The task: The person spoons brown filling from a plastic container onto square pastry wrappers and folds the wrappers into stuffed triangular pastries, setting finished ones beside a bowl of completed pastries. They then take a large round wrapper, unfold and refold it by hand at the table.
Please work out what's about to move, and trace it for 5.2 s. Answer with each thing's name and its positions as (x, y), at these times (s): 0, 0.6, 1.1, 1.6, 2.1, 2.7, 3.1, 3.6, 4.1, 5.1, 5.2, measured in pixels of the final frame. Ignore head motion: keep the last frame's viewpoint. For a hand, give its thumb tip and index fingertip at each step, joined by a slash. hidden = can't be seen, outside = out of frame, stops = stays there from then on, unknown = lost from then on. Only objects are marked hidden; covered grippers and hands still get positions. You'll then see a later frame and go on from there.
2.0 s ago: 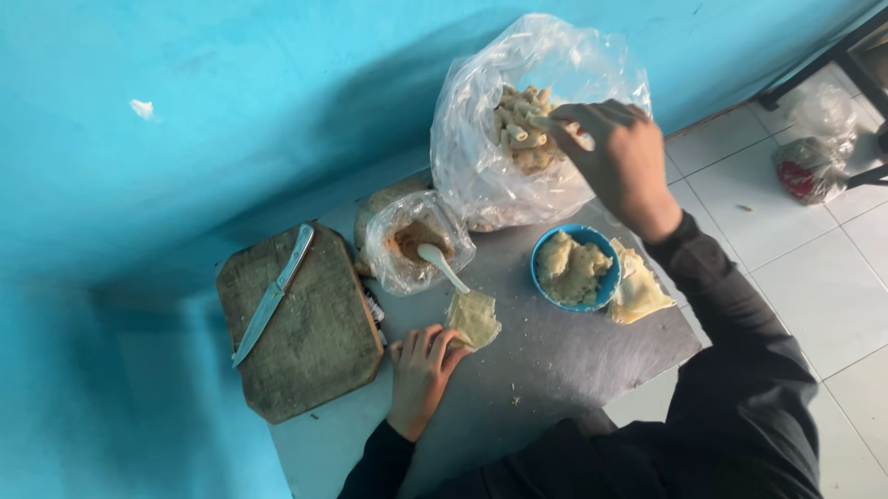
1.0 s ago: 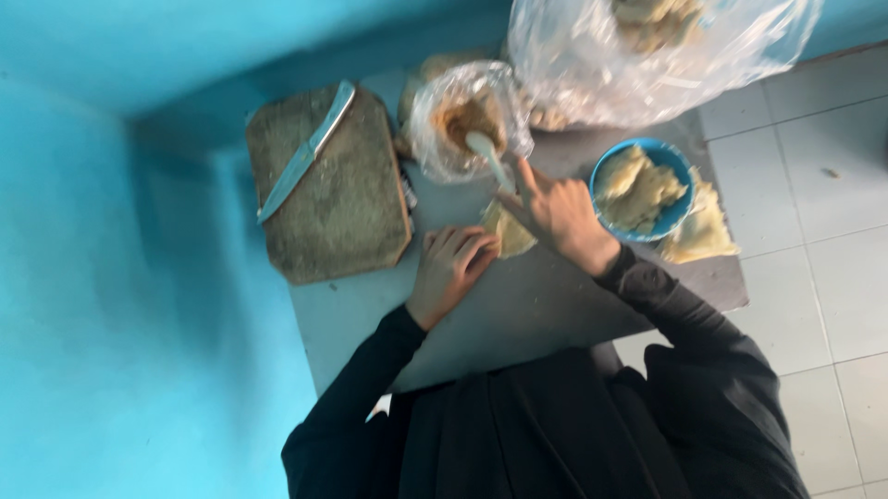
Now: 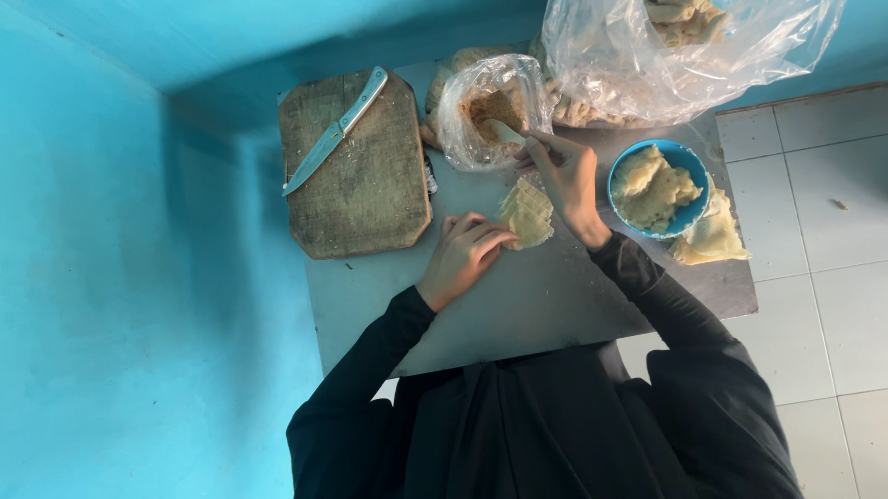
white plastic spoon: (511, 134) (529, 170) (534, 211) (516, 217) (512, 217) (519, 219) (520, 151) (462, 105) stops
square pastry wrapper: (526, 213) (519, 212) (511, 202) (506, 200) (502, 194) (497, 201) (497, 203) (495, 208) stops
left hand: (498, 249)/(514, 235) (496, 245)/(501, 237) (498, 229)/(491, 221) (490, 226)/(482, 222) (483, 229)/(478, 219) (478, 235)/(479, 220) (483, 236)/(480, 223) (481, 241)/(482, 223) (476, 247)/(487, 232) (474, 254)/(481, 238) (474, 254)/(481, 238)
right hand: (531, 142)/(523, 131) (575, 177)/(557, 169) (571, 221)/(560, 211) (556, 249)/(546, 225) (553, 257)/(540, 232) (566, 232)/(551, 226) (560, 187)/(554, 168) (522, 184)/(526, 165) (524, 241)/(522, 227) (510, 244)/(501, 227) (511, 247)/(499, 228)

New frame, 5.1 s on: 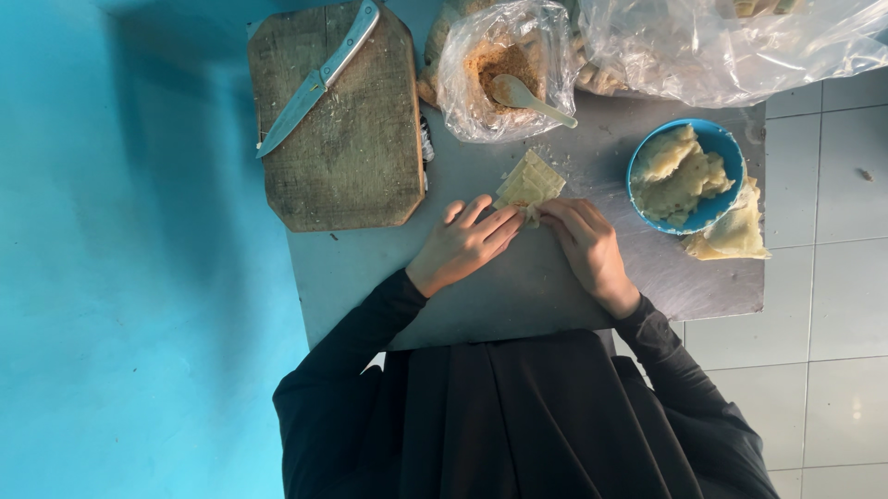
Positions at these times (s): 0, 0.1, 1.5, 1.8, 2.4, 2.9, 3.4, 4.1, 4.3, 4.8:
white plastic spoon: (529, 100) (529, 100) (529, 100) (529, 100) (529, 100) (529, 100) (529, 100) (529, 100) (529, 100) (524, 39)
square pastry wrapper: (531, 186) (531, 185) (536, 174) (534, 167) (533, 158) (531, 153) (529, 148) (530, 145) (529, 145) (525, 150)
left hand: (508, 231)/(519, 216) (508, 231)/(519, 215) (522, 229)/(527, 201) (528, 213)/(527, 195) (517, 195)/(521, 184) (511, 198)/(518, 182) (500, 196)/(514, 175) stops
right hand: (548, 223)/(543, 206) (550, 227)/(540, 207) (570, 231)/(545, 205) (554, 205)/(548, 192) (545, 194)/(543, 180) (550, 205)/(537, 177) (545, 191)/(541, 172) (542, 188)/(539, 171) (547, 187)/(540, 172) (555, 92)/(580, 60)

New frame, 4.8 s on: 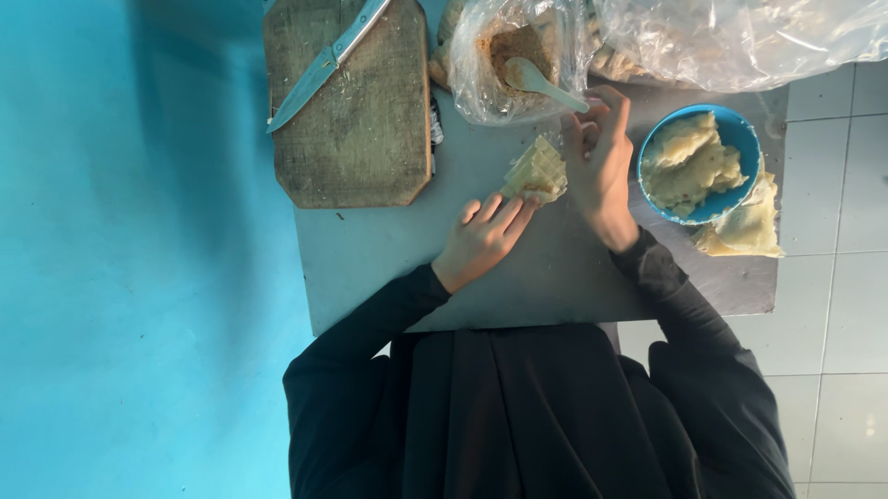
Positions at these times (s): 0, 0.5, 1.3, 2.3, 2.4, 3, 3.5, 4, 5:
white plastic spoon: (541, 83) (537, 81) (557, 157) (565, 57) (549, 58) (540, 69) stops
left hand: (511, 219)/(531, 195) (513, 220)/(534, 192) (527, 216)/(539, 185) (527, 216)/(540, 182) (527, 217)/(540, 183) (528, 217)/(542, 186) (526, 216)/(539, 188) (526, 201)/(534, 187) (527, 189)/(524, 182)
right hand: (568, 119)/(594, 90) (583, 146)/(572, 116) (622, 149)/(600, 137) (626, 64)/(611, 51) (589, 78)/(581, 54) (569, 197)/(582, 175) (557, 190)/(559, 174) (555, 187)/(549, 174) (551, 197)/(547, 181)

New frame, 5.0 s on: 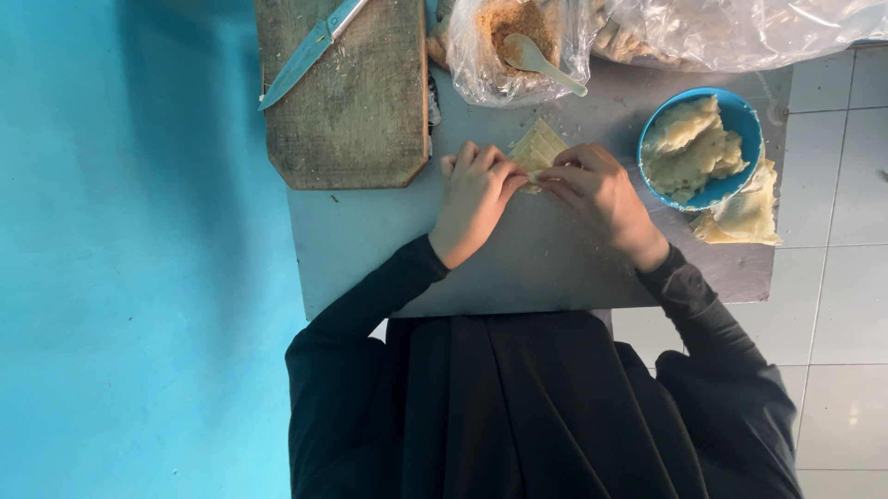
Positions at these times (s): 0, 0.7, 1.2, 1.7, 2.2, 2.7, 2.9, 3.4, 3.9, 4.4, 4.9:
square pastry wrapper: (537, 151) (533, 149) (538, 148) (535, 145) (537, 143) (534, 141) (535, 141) (533, 138) (543, 126) (526, 119) (537, 109)
left hand: (524, 181)/(521, 174) (513, 187)/(525, 168) (524, 183)/(525, 169) (525, 174)/(525, 162) (524, 177)/(522, 153) (519, 165)/(521, 150) (521, 167)/(520, 149) (516, 165)/(517, 134) (511, 192)/(515, 173) stops
right hand: (547, 189)/(544, 173) (548, 168)/(547, 160) (548, 182)/(549, 166) (538, 166)/(553, 165) (547, 180)/(535, 157) (551, 180)/(535, 148) (554, 177)/(536, 147) (546, 160)/(536, 130) (543, 158)/(528, 123) (540, 134)/(535, 106) (533, 120)/(537, 100)

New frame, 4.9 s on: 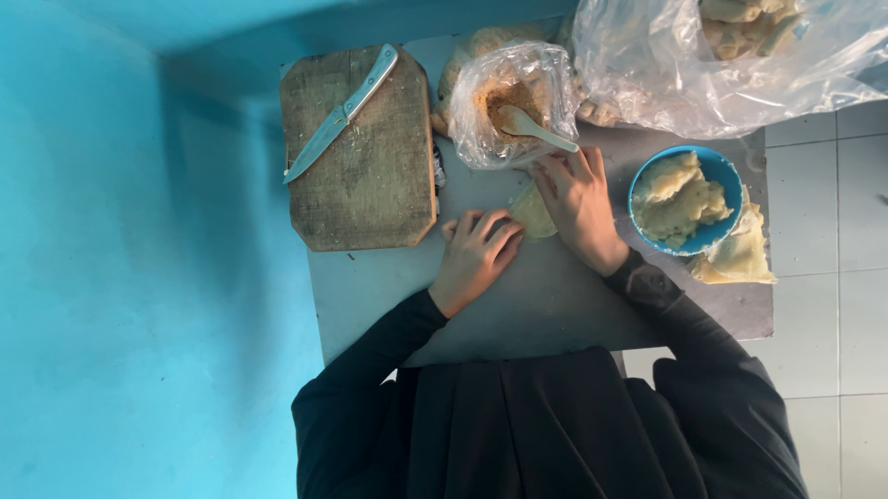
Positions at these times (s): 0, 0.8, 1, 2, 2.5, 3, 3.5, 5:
white plastic spoon: (531, 128) (531, 128) (531, 128) (531, 128) (531, 128) (509, 117) (526, 108) (535, 229)
square pastry wrapper: (538, 166) (741, 101) outside hidden hidden hidden hidden hidden
left hand: (516, 244)/(520, 228) (508, 246)/(511, 223) (505, 246)/(509, 223) (503, 235)/(513, 218) (506, 222)/(512, 209) (504, 221)/(514, 204) (505, 221)/(511, 208) (510, 222)/(506, 214)
right hand: (536, 175)/(538, 158) (752, 122)/(754, 92) outside (632, 143)/(636, 127) (551, 137)/(561, 99) (529, 126)/(523, 107) (567, 116)/(552, 102) (569, 288)/(543, 259)

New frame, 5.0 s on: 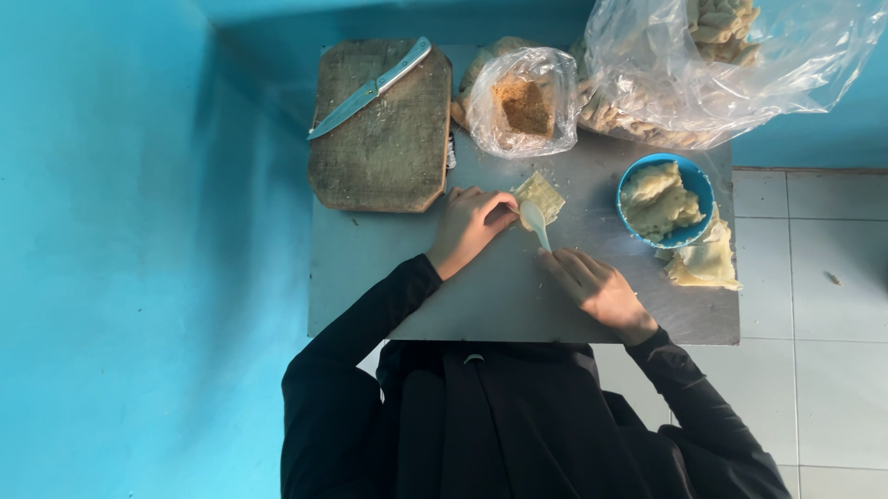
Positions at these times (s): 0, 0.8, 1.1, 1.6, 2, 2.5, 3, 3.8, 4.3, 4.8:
white plastic spoon: (537, 225) (581, 201) (561, 129) (537, 134) stops
left hand: (514, 216)/(512, 207) (509, 221)/(516, 204) (515, 221)/(523, 206) (528, 221)/(532, 199) (521, 226)/(524, 216) (520, 232)/(527, 217) (517, 236)/(525, 221) (514, 237)/(522, 220) (514, 240)/(527, 221) (513, 241)/(530, 219)
right hand: (563, 286)/(543, 250) (618, 216)/(607, 203) (567, 152)/(569, 122) (564, 225)/(561, 211) (562, 237)/(553, 216) (554, 230)/(561, 205) (555, 222)/(564, 205) (558, 226)/(565, 210) (546, 227)/(546, 212) (547, 230)/(548, 216)

